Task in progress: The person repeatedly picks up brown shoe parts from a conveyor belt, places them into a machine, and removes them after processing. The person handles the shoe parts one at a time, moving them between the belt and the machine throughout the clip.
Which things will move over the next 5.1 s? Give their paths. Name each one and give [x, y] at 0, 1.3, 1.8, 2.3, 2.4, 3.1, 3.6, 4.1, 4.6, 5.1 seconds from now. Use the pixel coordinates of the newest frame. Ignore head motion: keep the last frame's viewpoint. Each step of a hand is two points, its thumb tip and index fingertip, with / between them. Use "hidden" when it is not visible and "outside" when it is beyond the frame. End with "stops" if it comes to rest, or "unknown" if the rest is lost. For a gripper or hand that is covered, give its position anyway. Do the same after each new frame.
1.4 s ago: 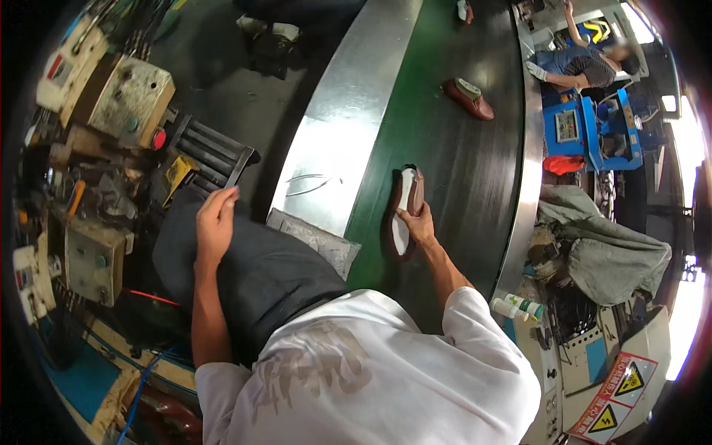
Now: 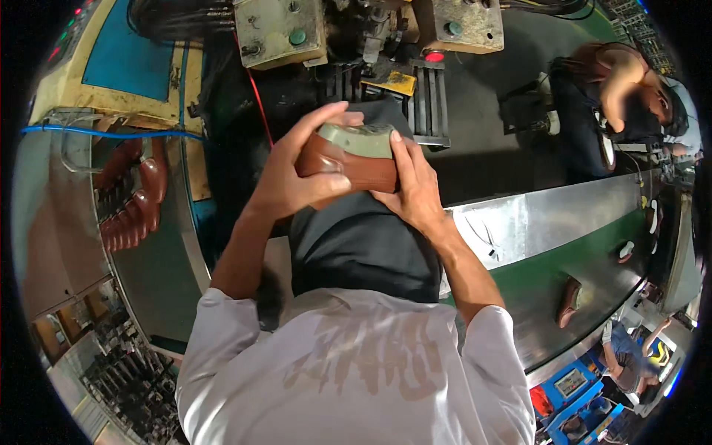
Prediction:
brown leather shoe on a last: [347, 162] [342, 133] outside outside outside outside outside stops
left hand: [347, 183]/[345, 105] [296, 122]/[304, 112] [357, 125]/[354, 110] [353, 124]/[350, 110] [349, 123]/[346, 108] [348, 131]/[345, 114] [342, 126]/[340, 111] [349, 127]/[347, 114] stops
right hand: [373, 189]/[395, 126] [371, 193]/[347, 151] outside outside outside outside outside [371, 118]/[378, 104] stops

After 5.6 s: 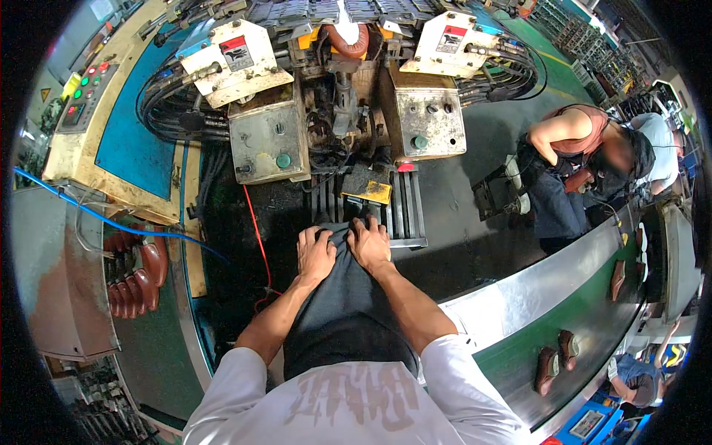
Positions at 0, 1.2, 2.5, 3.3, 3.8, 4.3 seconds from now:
brown leather shoe on a last: [347, 31] [347, 31] [352, 85] [204, 319] [167, 352] [157, 346]
left hand: [331, 245]/[329, 232] [333, 245]/[329, 230] [341, 60]/[350, 69] [209, 309]/[196, 296] [184, 357]/[168, 342] [170, 356]/[160, 340]
right hand: [352, 234]/[356, 220] [351, 233]/[357, 218] [352, 229]/[359, 223] [352, 231]/[354, 216] [363, 227]/[367, 210] [417, 246]/[419, 238]

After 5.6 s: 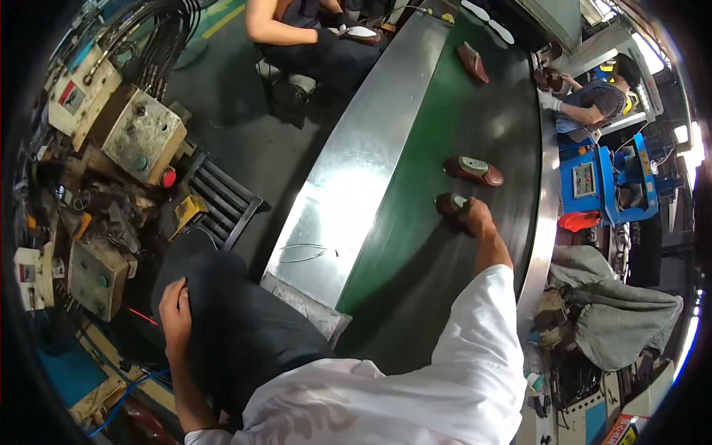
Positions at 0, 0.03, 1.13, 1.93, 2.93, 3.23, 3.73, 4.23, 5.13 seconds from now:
brown leather shoe on a last: [458, 209] [455, 209] [135, 370] [107, 395] [149, 367] [109, 361] [97, 347] [41, 225] [39, 203]
left hand: [182, 291]/[182, 281] [181, 291]/[181, 281] [154, 281]/[153, 269] [149, 363]/[118, 327] [192, 360]/[163, 341] [129, 336]/[105, 299] [121, 323]/[124, 305] [170, 257]/[161, 247] [166, 294]/[159, 287]
right hand: [458, 212]/[468, 200] [455, 211]/[465, 200] [205, 308]/[211, 295] [203, 344]/[169, 296] [213, 326]/[189, 283] [181, 335]/[149, 285] [170, 337]/[137, 331] [70, 224]/[54, 203] [67, 218]/[48, 199]

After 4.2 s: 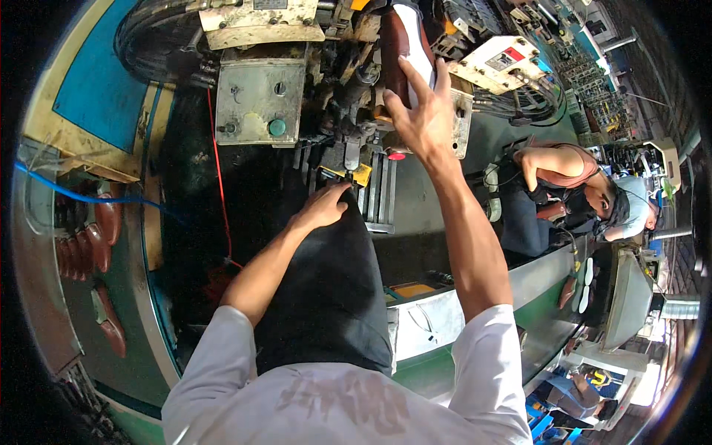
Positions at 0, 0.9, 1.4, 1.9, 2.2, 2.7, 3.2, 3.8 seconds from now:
brown leather shoe on a last: [406, 56] [398, 27] outside [406, 6] stops
brown leather shoe on a last: [494, 370] [494, 370] [494, 370] [494, 370] [494, 370] [494, 370] [494, 367] [470, 373]
left hand: [346, 204]/[345, 185] [306, 215]/[306, 203] [313, 218]/[315, 208] [306, 208]/[308, 201] [299, 202]/[302, 191] [266, 179]/[272, 170] [279, 203]/[284, 201] [432, 295]/[442, 285]
right hand: [389, 96]/[405, 59] [364, 68]/[384, 29] [372, 29]/outside [372, 70]/[394, 26] [419, 309]/[436, 297] [467, 374]/[486, 372] [469, 365]/[482, 362] [451, 363]/[435, 353]

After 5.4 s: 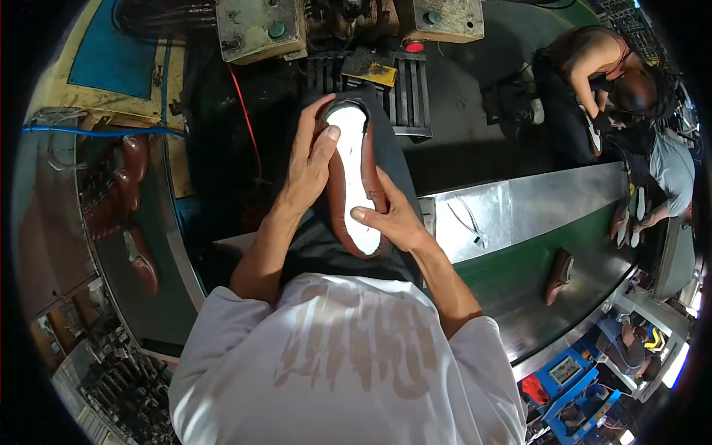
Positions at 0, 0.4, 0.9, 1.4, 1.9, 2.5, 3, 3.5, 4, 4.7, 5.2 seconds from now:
brown leather shoe on a last: outside outside outside outside outside [272, 91] [301, 67] [318, 43] [213, 136] [141, 247] [134, 269]
brown leather shoe on a last: [353, 176] [335, 148] [338, 142] [394, 130] outside outside outside outside outside stops
left hand: [338, 129]/[332, 96] [306, 168]/[316, 89] [319, 139]/[322, 100] [343, 58]/[342, 55] outside [271, 135]/[275, 102] [296, 126]/[294, 88] [309, 96]/[310, 79] [237, 162]/[224, 144] [174, 258]/[153, 238] [154, 263]/[144, 248]
right hand: [355, 214]/[365, 163] [367, 190]/[385, 129] [361, 190]/[370, 128] [392, 198]/[388, 153] [406, 8]/outside outside outside outside outside [442, 112]/[439, 107] [463, 108]/[461, 108]

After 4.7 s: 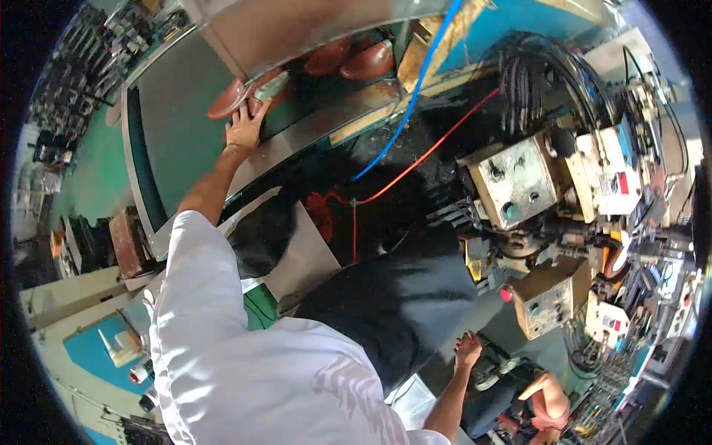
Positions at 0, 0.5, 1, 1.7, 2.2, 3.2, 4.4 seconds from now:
brown leather shoe on a last: [263, 98] [231, 87] [223, 86] [244, 84] stops
brown leather shoe on a last: [615, 257] [615, 257] [615, 257] [615, 257] [615, 257] [615, 257] [340, 165]
left hand: [251, 132]/[267, 99] [236, 102]/[250, 84] [242, 90]/[251, 72] [408, 216]/[417, 208] [443, 267]/[454, 251] [593, 223]/[581, 210] [343, 156]/[338, 130]
right hand: [466, 335]/[468, 330] [476, 348]/[474, 346] [465, 352]/[458, 352] [448, 284]/[463, 280] [455, 286]/[468, 284] [455, 285]/[462, 285] [460, 292]/[472, 286]

